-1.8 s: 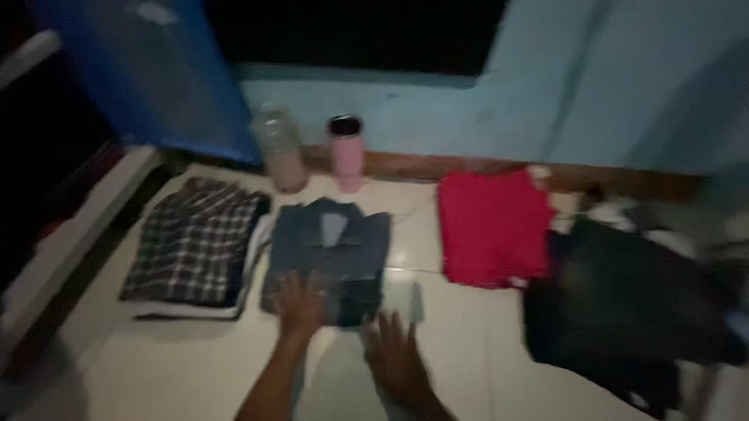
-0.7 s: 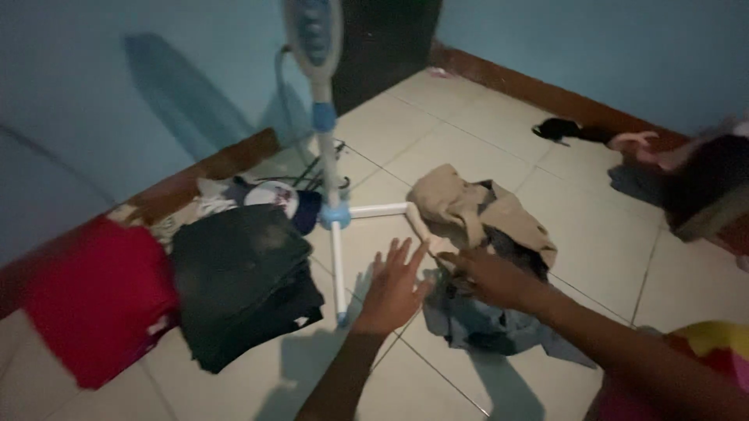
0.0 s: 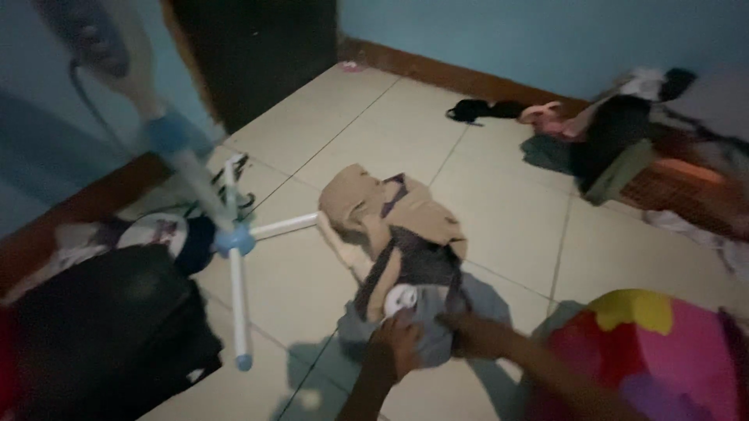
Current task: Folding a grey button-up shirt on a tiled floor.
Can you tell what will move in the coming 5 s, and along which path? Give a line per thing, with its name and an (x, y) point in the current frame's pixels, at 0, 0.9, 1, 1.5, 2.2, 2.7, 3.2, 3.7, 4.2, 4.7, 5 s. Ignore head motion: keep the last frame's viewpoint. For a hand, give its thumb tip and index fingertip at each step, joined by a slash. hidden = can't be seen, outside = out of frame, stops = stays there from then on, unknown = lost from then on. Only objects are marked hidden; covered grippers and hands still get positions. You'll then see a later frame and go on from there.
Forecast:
grey button-up shirt: (431, 325) (295, 365) (228, 410) outside hidden hidden hidden hidden hidden hidden hidden
tan and brown bunny hoodie: (392, 234) (375, 242) (359, 265) (187, 385) stops
left hand: (417, 358)/(414, 337) (206, 206)/(205, 209) (124, 223)/(128, 231) outside unknown
right hand: (457, 355)/(439, 320) (406, 404)/(402, 338) (406, 394)/(406, 348) unknown

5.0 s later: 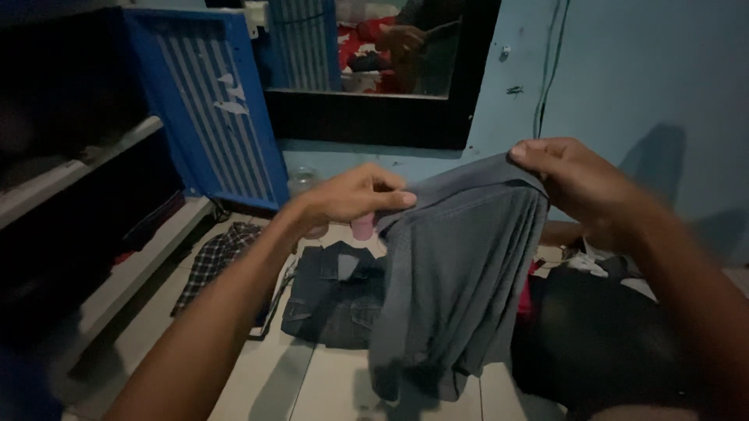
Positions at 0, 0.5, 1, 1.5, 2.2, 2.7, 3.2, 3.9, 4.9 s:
grey button-up shirt: (454, 269) (456, 300) (452, 295) (443, 259) (444, 232) (441, 257) (426, 289) (416, 391) (410, 357)
left hand: (413, 202)/(385, 216) (422, 255)/(405, 249) (433, 217)/(429, 226) (376, 182)/(381, 156) (340, 165)/(349, 156) (315, 154)/(316, 155) (281, 146)/(284, 139) (364, 332)/(365, 323) (382, 268)/(385, 254)
right hand: (512, 148)/(509, 175) (502, 208)/(505, 230) (482, 272)/(478, 234) (520, 203)/(511, 182) (575, 157)/(564, 152) (562, 243)/(608, 246) (575, 208)/(579, 208) (496, 345)/(498, 323) (492, 307)/(491, 297)

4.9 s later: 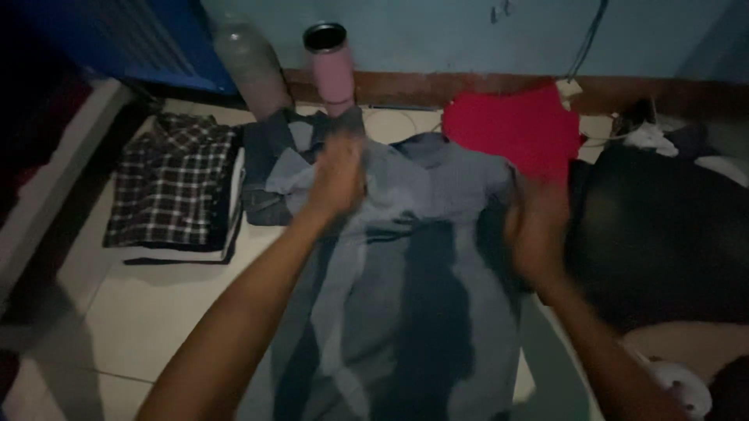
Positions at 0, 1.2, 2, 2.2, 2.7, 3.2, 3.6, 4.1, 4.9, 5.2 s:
grey button-up shirt: (404, 281) (433, 301) (409, 312) (387, 333) (384, 335) (407, 298) (424, 217) (416, 225) (392, 264) (388, 276)
left hand: (358, 166)/(362, 144) (381, 289)/(384, 258) (366, 311)/(363, 266) (347, 341)/(322, 295) (385, 255)/(392, 229) (377, 188)/(379, 170) (356, 112)/(345, 94) (359, 286)/(356, 255) (351, 367)/(348, 315) (305, 380)/(303, 335)
right hand: (517, 209)/(517, 195) (458, 369)/(478, 331) (415, 369)/(439, 329) (423, 384)/(435, 330) (488, 299)/(493, 265) (538, 227)/(530, 222) (547, 129)/(545, 138) (473, 291)/(489, 255) (508, 380)/(511, 346) (504, 387)/(500, 353)

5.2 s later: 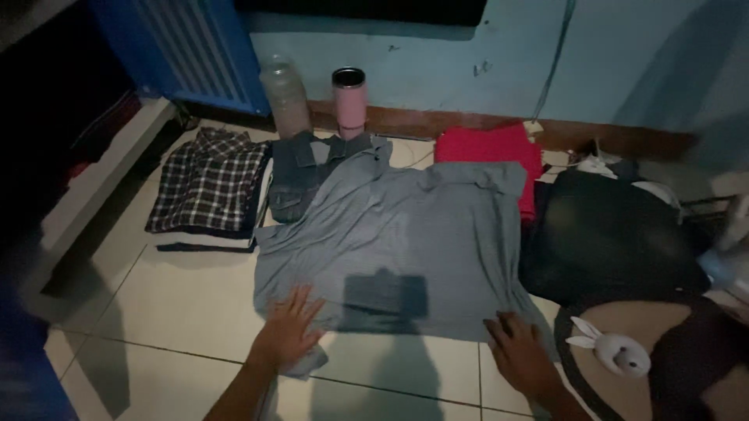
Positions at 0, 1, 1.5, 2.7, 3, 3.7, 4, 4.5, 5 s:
grey button-up shirt: (398, 251) (391, 266) (400, 246) (402, 242) (404, 244) (406, 241) (402, 241) (402, 242) (409, 257)
left hand: (327, 333)/(324, 299) (273, 329)/(287, 309) (273, 252)/(274, 235) (385, 311)/(384, 287) (386, 307)/(381, 280) (396, 304)/(396, 285) (396, 294)/(394, 276) (403, 290)/(400, 269) (412, 319)/(401, 288)
right hand: (491, 343)/(488, 319) (492, 383)/(490, 348) (523, 288)/(524, 281) (526, 309)/(524, 309) (560, 317)/(552, 315) (533, 282)/(535, 278) (526, 278)/(530, 278) (470, 286)/(474, 270) (498, 327)/(514, 295)

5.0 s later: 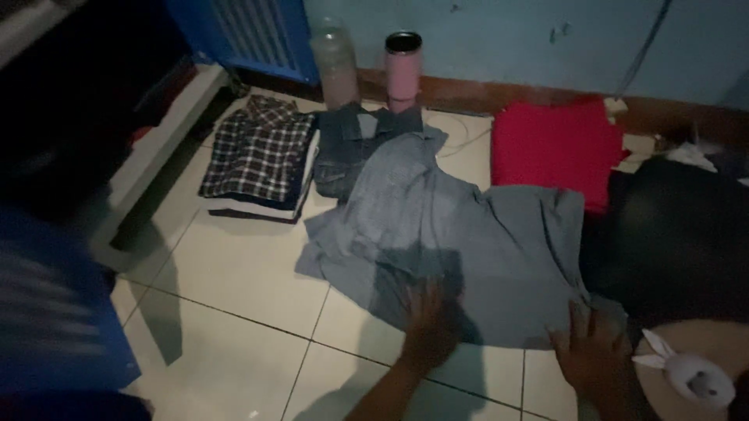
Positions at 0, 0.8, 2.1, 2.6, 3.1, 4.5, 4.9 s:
grey button-up shirt: (456, 251) (454, 256) (440, 246) (441, 252) (434, 256) (431, 243) (435, 246)
left hand: (456, 318)/(447, 284) (333, 283)/(316, 255) (312, 204)/(314, 196) (297, 259)/(290, 261) (287, 261)/(285, 264) (343, 223)/(345, 201) (340, 210)/(340, 208)
right hand: (551, 337)/(574, 304) (509, 322)/(542, 298) (553, 340)/(565, 325) (361, 296)/(372, 267) (345, 298)/(360, 262) (380, 225)/(374, 227) (382, 229)/(383, 236)

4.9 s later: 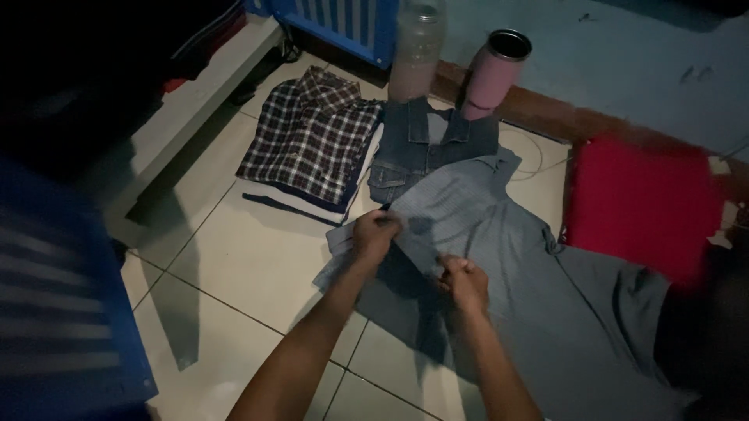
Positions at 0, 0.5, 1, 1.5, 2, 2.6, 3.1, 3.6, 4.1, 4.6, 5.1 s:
grey button-up shirt: (509, 292) (509, 303) (515, 302) (511, 300) (512, 302) (509, 302) (498, 307) (501, 308) (500, 306) (500, 309) (505, 312)
left hand: (398, 223)/(396, 219) (364, 284)/(359, 294) (351, 283)/(343, 268) (379, 255)/(367, 264) (368, 240)/(366, 246) (363, 284)/(353, 275) (354, 262)/(348, 271) (354, 264)/(346, 269) (349, 251)/(345, 256) (351, 274)/(338, 260) (328, 297)/(322, 297)
right hand: (449, 258)/(448, 266) (424, 311)/(427, 301) (429, 324)/(437, 307) (434, 299)/(436, 299) (440, 302)/(437, 306) (423, 322)/(443, 300) (421, 316)/(428, 310) (434, 317)/(427, 313) (438, 317)/(430, 312) (433, 318)/(434, 309) (400, 348)/(404, 343)

